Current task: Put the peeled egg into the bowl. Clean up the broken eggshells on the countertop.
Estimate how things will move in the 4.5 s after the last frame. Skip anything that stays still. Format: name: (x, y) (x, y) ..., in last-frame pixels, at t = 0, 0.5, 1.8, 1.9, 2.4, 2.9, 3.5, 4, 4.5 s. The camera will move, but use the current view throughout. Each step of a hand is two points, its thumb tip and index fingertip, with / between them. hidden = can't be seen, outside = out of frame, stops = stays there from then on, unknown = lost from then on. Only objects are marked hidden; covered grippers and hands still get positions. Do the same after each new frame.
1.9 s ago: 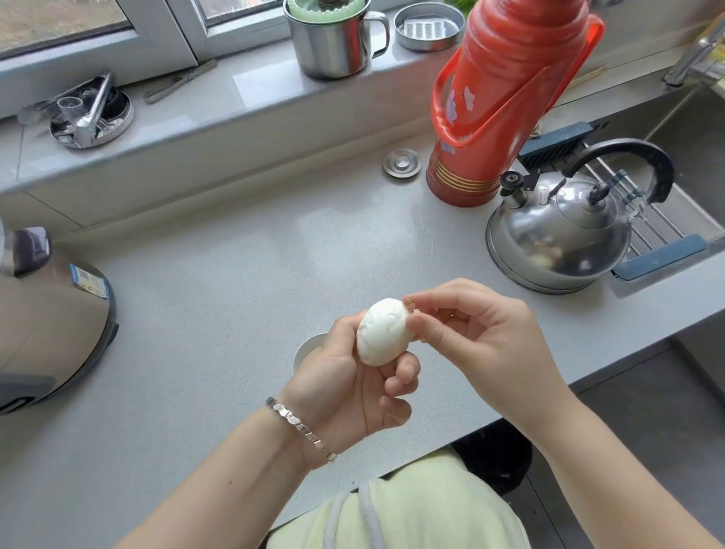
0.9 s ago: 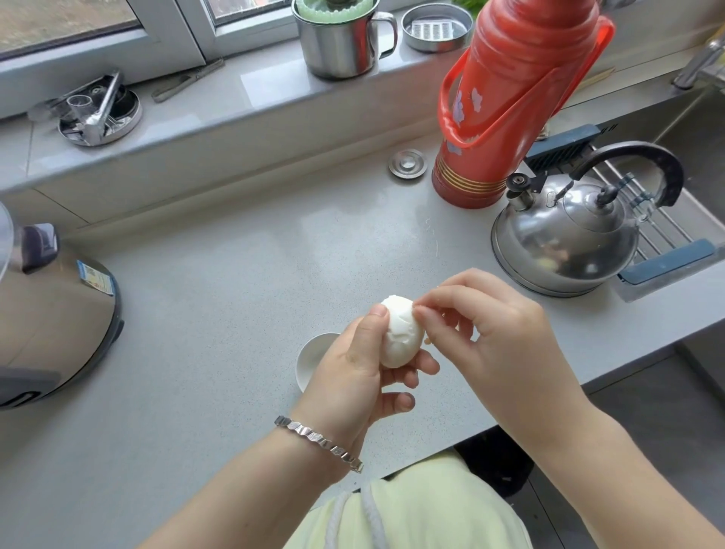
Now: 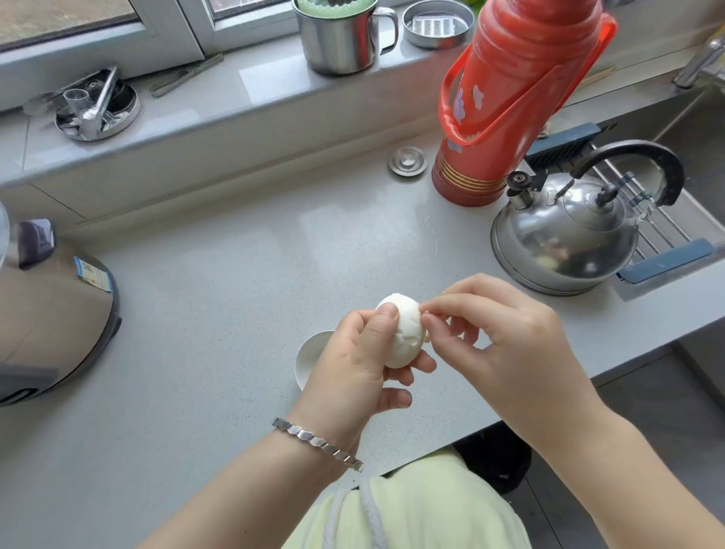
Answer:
peeled white boiled egg: (402, 329) (403, 334) (405, 338) (403, 339) (388, 342) (334, 343) (336, 369) (330, 379) (330, 379)
left hand: (396, 299)/(416, 320) (413, 305)/(408, 327) (406, 315)/(413, 330) (399, 314)/(417, 330) (386, 314)/(422, 341) (342, 334)/(339, 334) (332, 405)/(329, 379) (345, 328)/(347, 329) (474, 352)/(475, 350)
right hand: (427, 313)/(421, 316) (429, 315)/(429, 327) (425, 321)/(430, 335) (430, 312)/(440, 329) (406, 318)/(409, 305) (411, 311)/(414, 323) (416, 341)/(410, 342) (422, 349)/(415, 359) (559, 419)/(547, 407)

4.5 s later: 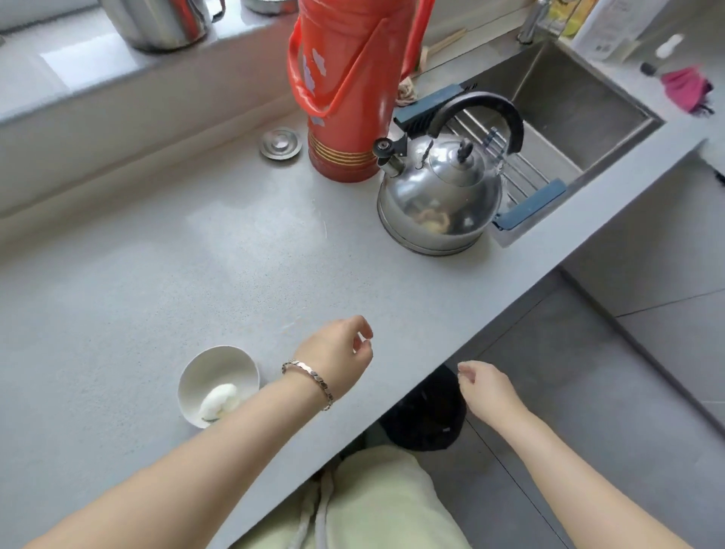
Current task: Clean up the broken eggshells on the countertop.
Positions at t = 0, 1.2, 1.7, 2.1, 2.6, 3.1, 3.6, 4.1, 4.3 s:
left hand: (368, 334)/(372, 331) (384, 341)/(388, 340) (333, 365)/(320, 341) (309, 389)/(279, 360) (323, 398)/(313, 351) (342, 361)/(318, 320) (447, 395)/(452, 365) (417, 379)/(415, 343) (442, 415)/(447, 374)
right hand: (465, 375)/(456, 366) (493, 405)/(503, 416) (415, 327)/(407, 317) (357, 335)/(354, 310) (360, 371)/(332, 347) (464, 350)/(452, 354) (431, 392)/(413, 400) (442, 394)/(423, 377) (445, 394)/(429, 375)

